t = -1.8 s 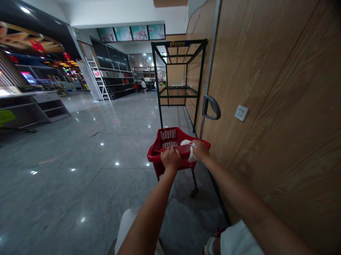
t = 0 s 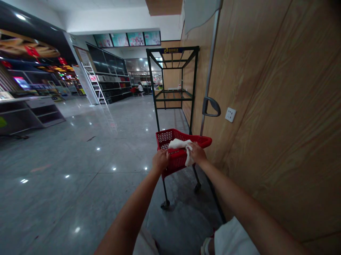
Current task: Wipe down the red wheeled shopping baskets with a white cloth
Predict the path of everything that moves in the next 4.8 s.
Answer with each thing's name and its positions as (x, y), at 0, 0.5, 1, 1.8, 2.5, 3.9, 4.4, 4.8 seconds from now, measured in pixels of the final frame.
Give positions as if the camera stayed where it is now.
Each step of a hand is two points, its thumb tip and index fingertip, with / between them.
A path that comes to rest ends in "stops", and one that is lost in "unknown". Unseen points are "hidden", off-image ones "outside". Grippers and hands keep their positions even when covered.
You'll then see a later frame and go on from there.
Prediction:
red wheeled shopping basket: (177, 152) (179, 147) (178, 153) (174, 169) (167, 184) (176, 191) stops
white cloth: (184, 149) (173, 152) (190, 152) (189, 166) (192, 173) (178, 206) (193, 205) (199, 205)
left hand: (168, 152)/(170, 153) (172, 153)/(173, 156) (198, 167)/(191, 151) (184, 170)/(181, 168) (175, 194)/(169, 178) (170, 224)/(168, 196) (167, 221)/(166, 197) (165, 225)/(165, 199)
right hand: (187, 149)/(184, 145) (176, 156)/(173, 152) (199, 153)/(192, 147) (195, 172)/(191, 165) (191, 183)/(188, 175) (178, 202)/(174, 195) (186, 198)/(183, 193) (194, 198)/(189, 193)

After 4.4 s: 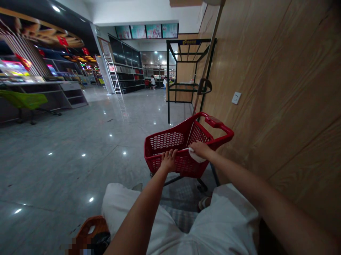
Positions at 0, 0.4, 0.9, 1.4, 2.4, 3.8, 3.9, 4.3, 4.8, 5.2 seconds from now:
red wheeled shopping basket: (184, 147) (184, 147) (183, 146) (183, 145) (186, 147) (190, 145) (191, 145) (192, 144) (192, 140) (192, 142)
white cloth: (196, 155) (200, 155) (190, 157) (198, 153) (188, 158) (206, 152) (202, 154) (176, 163) (191, 157) (194, 163)
left hand: (176, 163)/(176, 150) (174, 165)/(175, 150) (176, 166)/(175, 150) (163, 159)/(165, 148) (163, 159)/(162, 157) (170, 159)/(168, 158) (170, 160)/(169, 158) (170, 159)/(169, 158) (186, 160)/(184, 157) (177, 161)/(175, 154)
right hand: (191, 150)/(189, 148) (197, 150)/(194, 148) (188, 150)/(185, 151) (197, 149)/(196, 145) (185, 153)/(184, 151) (205, 148)/(203, 145) (201, 150)/(198, 147) (177, 158)/(171, 156) (192, 154)/(186, 152) (195, 160)/(189, 157)

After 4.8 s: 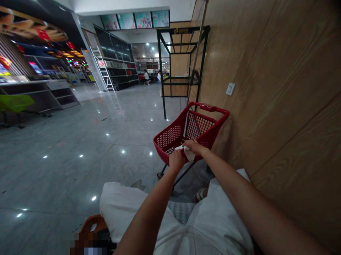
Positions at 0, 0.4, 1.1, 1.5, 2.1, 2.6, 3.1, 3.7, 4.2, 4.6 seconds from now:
red wheeled shopping basket: (188, 135) (188, 137) (184, 137) (179, 134) (173, 135) (174, 135) (174, 136) (174, 135) stops
white cloth: (187, 152) (190, 157) (187, 162) (183, 153) (178, 156) (186, 157) (189, 151) (179, 152) (175, 152) (187, 150)
left hand: (182, 155)/(180, 153) (174, 157)/(171, 150) (174, 161)/(173, 156) (173, 164)/(175, 154) (173, 169)/(175, 156) (174, 170)/(175, 155) (171, 168)/(174, 156) (169, 168)/(173, 156) (172, 168)/(175, 155) (177, 169)/(178, 155)
right hand: (188, 149)/(182, 148) (191, 155)/(185, 152) (187, 159)/(184, 152) (182, 158)/(181, 150) (180, 158)/(178, 153) (188, 155)/(186, 153) (197, 154)/(191, 151) (189, 156)/(184, 152) (182, 158)/(177, 152) (189, 156)/(185, 149)

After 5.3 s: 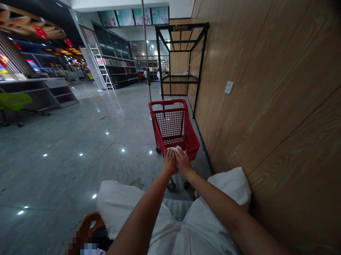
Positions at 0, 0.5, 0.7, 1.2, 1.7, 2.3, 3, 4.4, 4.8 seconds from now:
red wheeled shopping basket: (174, 132) (174, 132) (173, 134) (173, 133) (174, 133) (174, 133) (174, 133) (164, 136) (159, 138)
white cloth: (175, 151) (182, 151) (174, 153) (177, 152) (187, 150) (172, 148) (180, 158) (171, 154) (168, 154)
left hand: (175, 167)/(176, 152) (175, 169)/(176, 153) (172, 169)/(175, 154) (177, 169)/(178, 154) (178, 168)/(179, 153) (185, 159)/(185, 151) (180, 159)/(187, 155) (184, 154)/(187, 149) (169, 150)/(171, 149)
right hand: (180, 157)/(175, 150) (186, 156)/(182, 150) (181, 159)/(176, 153) (183, 159)/(177, 152) (191, 156)/(186, 149) (190, 159)/(187, 147) (203, 155)/(196, 148) (185, 159)/(185, 150) (188, 159)/(187, 150)

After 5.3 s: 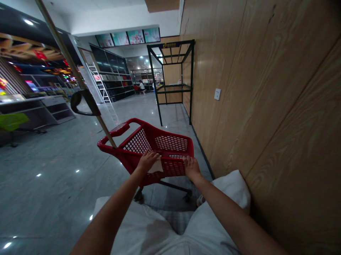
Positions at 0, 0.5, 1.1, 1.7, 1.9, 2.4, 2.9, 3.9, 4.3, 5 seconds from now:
red wheeled shopping basket: (150, 151) (149, 151) (149, 150) (153, 150) (153, 150) (158, 150) (159, 149) (171, 145) (176, 140) (177, 139)
white cloth: (156, 166) (180, 168) (166, 165) (143, 160) (156, 161) (141, 146) (122, 146) (154, 151) (165, 142) (159, 133)
left hand: (156, 159)/(160, 157) (180, 161)/(180, 161) (165, 160)/(167, 159) (142, 153)/(145, 152) (156, 155)/(158, 153) (137, 152)/(145, 148) (117, 147)/(126, 143) (153, 150)/(158, 145) (162, 143)/(167, 138) (160, 134)/(163, 133)
right hand: (187, 166)/(183, 158) (184, 167)/(183, 157) (173, 168)/(173, 155) (177, 165)/(176, 150) (168, 166)/(166, 151) (179, 157)/(174, 146) (165, 152)/(161, 141) (174, 152)/(167, 141) (169, 147)/(167, 137) (171, 142)/(173, 139)

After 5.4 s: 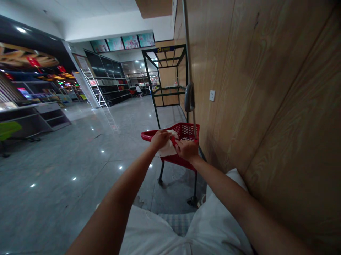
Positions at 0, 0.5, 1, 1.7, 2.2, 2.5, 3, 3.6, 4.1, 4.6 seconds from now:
red wheeled shopping basket: (177, 142) (173, 144) (170, 145) (170, 146) (170, 146) (167, 149) (166, 150) (165, 151) (162, 151) (160, 152)
white cloth: (168, 145) (166, 150) (162, 143) (161, 150) (165, 160) (166, 156) (174, 157) (180, 159) (187, 158) (174, 160)
left hand: (170, 134)/(171, 135) (171, 137)/(173, 137) (167, 141)/(169, 139) (158, 144)/(159, 144) (167, 149)/(169, 150) (160, 144)/(164, 150) (166, 150)/(170, 151) (178, 147)/(180, 148) (185, 147)/(186, 147) (172, 148)/(174, 148)
right hand: (177, 145)/(176, 141) (177, 146)/(175, 141) (182, 142)/(180, 141) (188, 137)/(184, 135) (182, 138)/(176, 138) (181, 137)/(177, 138) (178, 153)/(179, 155) (191, 146)/(191, 148) (192, 144)/(192, 147) (192, 141)/(192, 142)

